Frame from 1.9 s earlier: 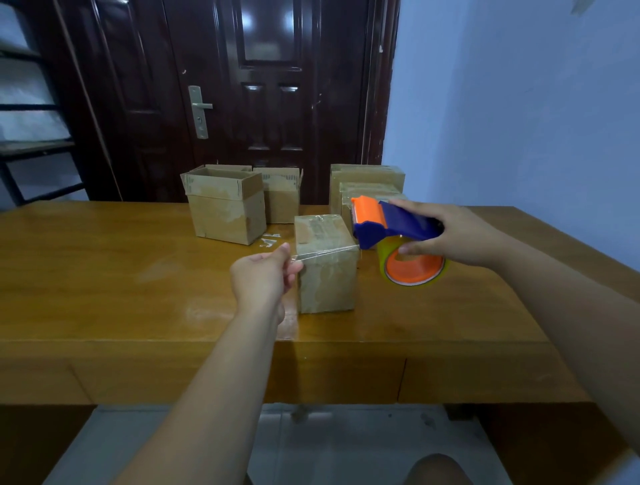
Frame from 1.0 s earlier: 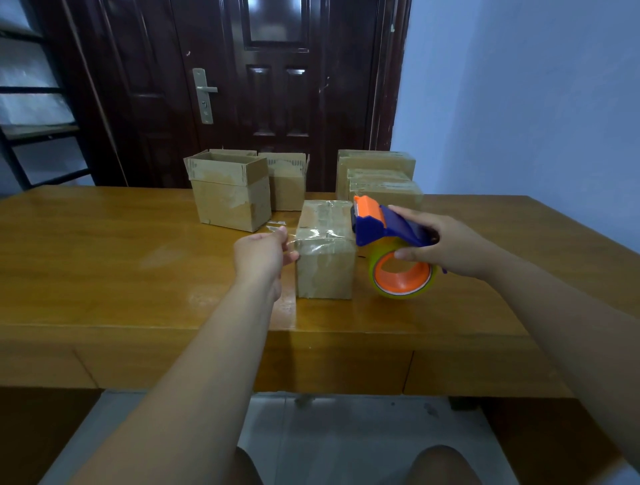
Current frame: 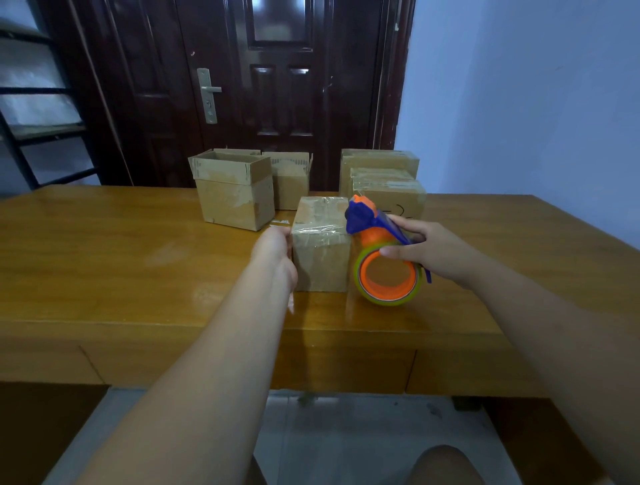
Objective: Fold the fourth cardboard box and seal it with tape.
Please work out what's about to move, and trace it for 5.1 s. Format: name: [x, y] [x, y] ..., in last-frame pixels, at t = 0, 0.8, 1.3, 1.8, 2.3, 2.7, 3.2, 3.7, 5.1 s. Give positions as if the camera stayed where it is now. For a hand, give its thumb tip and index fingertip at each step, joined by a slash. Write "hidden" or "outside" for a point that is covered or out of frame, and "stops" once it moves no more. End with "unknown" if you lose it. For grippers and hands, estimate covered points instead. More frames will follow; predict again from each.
blue and orange tape dispenser: [383, 249] [378, 254] [381, 254] [403, 232] [422, 259] [435, 255] [417, 264] [420, 285] [452, 273]
left hand: [295, 230]/[306, 235] [321, 245]/[301, 212] [340, 246]/[341, 209] [339, 234]/[341, 214] [336, 235]/[340, 208] [334, 238]/[339, 215] [350, 259]/[360, 212] [365, 280]/[366, 248] [343, 250]/[360, 227]
right hand: [377, 248]/[381, 210] [373, 247]/[383, 218] [374, 248]/[382, 213] [401, 243]/[406, 184] [419, 267]/[414, 212] [431, 262]/[422, 208] [400, 258]/[380, 221] [401, 275]/[387, 268] [457, 250]/[466, 265]

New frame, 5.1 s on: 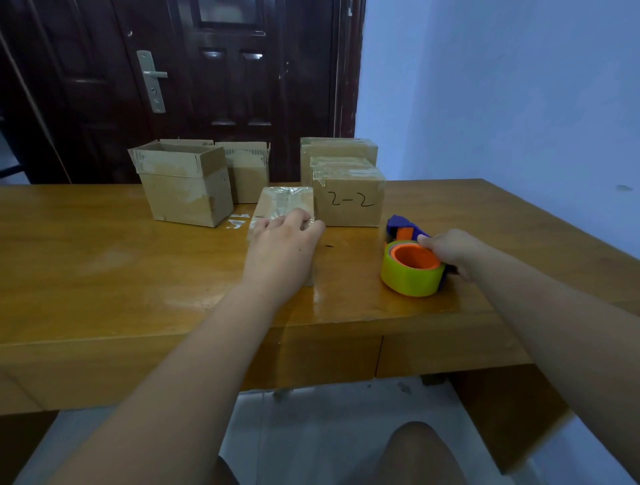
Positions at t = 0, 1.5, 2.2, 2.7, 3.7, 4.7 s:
small taped cardboard box: [284, 232] [287, 242] [286, 243] [286, 243] [289, 243] [275, 257]
left hand: [305, 242]/[321, 217] [255, 237]/[265, 222] [267, 240]/[265, 228] [258, 204]/[276, 213] [296, 248]/[273, 223] [258, 224]/[257, 192]
right hand: [416, 235]/[426, 249] [321, 237]/[299, 216] [308, 239]/[300, 215] [322, 213]/[299, 219] [298, 240]/[300, 222] [325, 232]/[315, 212]

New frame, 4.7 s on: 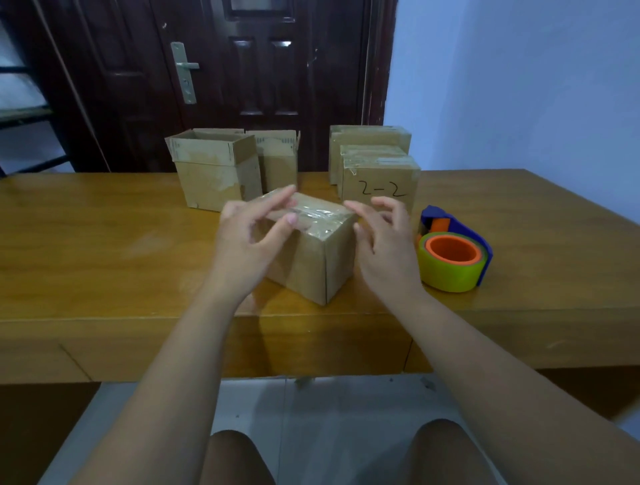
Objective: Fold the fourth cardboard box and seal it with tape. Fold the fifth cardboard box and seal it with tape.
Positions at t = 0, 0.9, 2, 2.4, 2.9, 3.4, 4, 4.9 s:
blue and orange tape dispenser: [454, 251] [454, 251] [454, 251] [465, 253] [482, 257] [482, 259] [479, 248] [479, 248]
small taped cardboard box: [308, 245] [363, 208] [386, 206] [386, 205] [387, 205] [387, 205] [386, 202] [387, 198]
left hand: [293, 210]/[293, 178] [336, 198]/[342, 171] [358, 197]/[366, 168] [358, 196]/[365, 168] [361, 196]/[366, 170] [361, 196]/[365, 170] [369, 203]/[368, 162] [224, 158]/[229, 155]
right hand: [359, 221]/[349, 200] [403, 189]/[398, 176] [418, 221]/[444, 175] [436, 232]/[447, 211] [456, 237]/[463, 202] [441, 220]/[452, 201] [414, 173]/[408, 146] [270, 177]/[259, 139]

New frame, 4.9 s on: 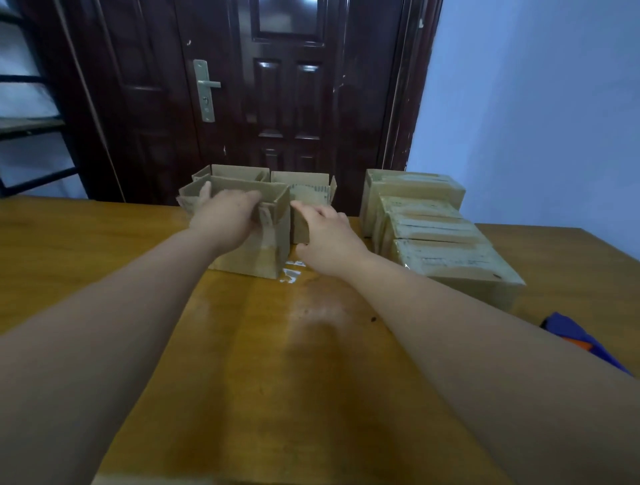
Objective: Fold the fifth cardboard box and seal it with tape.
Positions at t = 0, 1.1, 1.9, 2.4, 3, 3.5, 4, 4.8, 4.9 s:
blue and orange tape dispenser: [585, 348] [585, 348] [585, 348] [585, 348] [585, 348] [585, 348] [590, 398] [598, 384] [601, 380]
small cardboard box with printed flaps: [240, 228] [323, 370] [322, 345] [317, 344] [317, 351] [320, 366] [323, 369] [332, 364] [333, 365]
left hand: [249, 215]/[255, 211] [348, 260]/[339, 258] [286, 298]/[277, 295] [256, 292]/[235, 252] [253, 297]/[254, 261] [288, 311]/[283, 320] [321, 345]/[304, 295] [318, 338]/[318, 299] [317, 337]/[318, 299]
right hand: [304, 245]/[294, 197] [355, 359]/[342, 316] [358, 352]/[349, 288] [363, 292]/[354, 274] [372, 297]/[348, 288] [487, 305]/[484, 269] [610, 385]/[613, 359] [597, 386]/[566, 399] [586, 371]/[558, 381]

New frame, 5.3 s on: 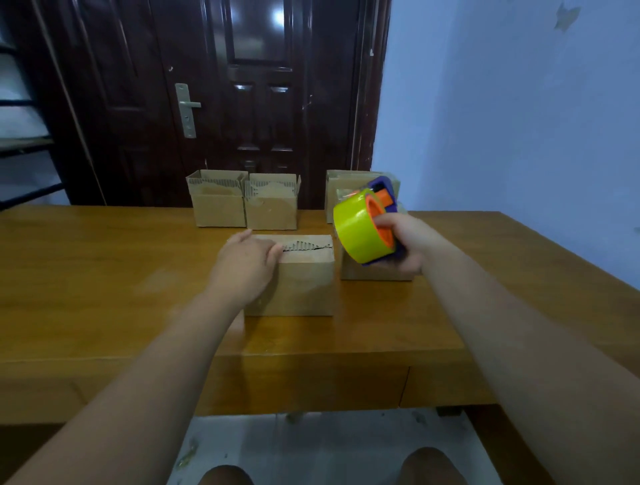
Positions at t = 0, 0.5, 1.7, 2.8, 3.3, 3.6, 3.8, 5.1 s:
blue and orange tape dispenser: [368, 222] [328, 204] [272, 197] [260, 200] [263, 200] [264, 200] [267, 199] [300, 205]
left hand: [281, 243]/[279, 249] [286, 214]/[298, 220] [243, 220]/[222, 208] [242, 238]/[224, 231] [241, 234]/[251, 233] [264, 254]/[253, 253] [278, 233]/[258, 217] [262, 243]/[258, 221]
right hand: [365, 225]/[368, 223] [328, 209]/[332, 207] [271, 191]/[281, 170] [271, 211]/[286, 171] [270, 212]/[286, 173] [273, 216]/[286, 174] [275, 218]/[289, 176] [309, 206]/[304, 169]

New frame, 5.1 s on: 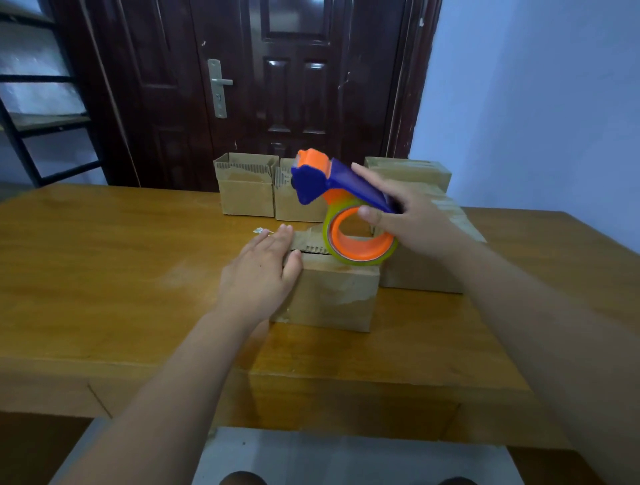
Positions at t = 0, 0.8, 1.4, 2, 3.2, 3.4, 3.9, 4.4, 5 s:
blue and orange tape dispenser: [349, 207] [381, 217] [408, 245] [403, 261] [439, 267] [458, 264] [455, 289] [458, 269] [454, 264]
left hand: [295, 245]/[292, 218] [293, 246]/[291, 219] [294, 245]/[292, 218] [325, 251]/[311, 227] [367, 275]/[338, 237] [366, 275]/[336, 237] [368, 275]/[337, 234] [387, 301]/[376, 257] [388, 268]/[388, 234]
right hand: [356, 206]/[351, 159] [386, 216]/[371, 167] [409, 244]/[394, 200] [410, 269]/[405, 224] [432, 276]/[437, 217] [455, 270]/[459, 212] [441, 290]/[425, 237] [420, 263]/[392, 233] [420, 259]/[395, 239]

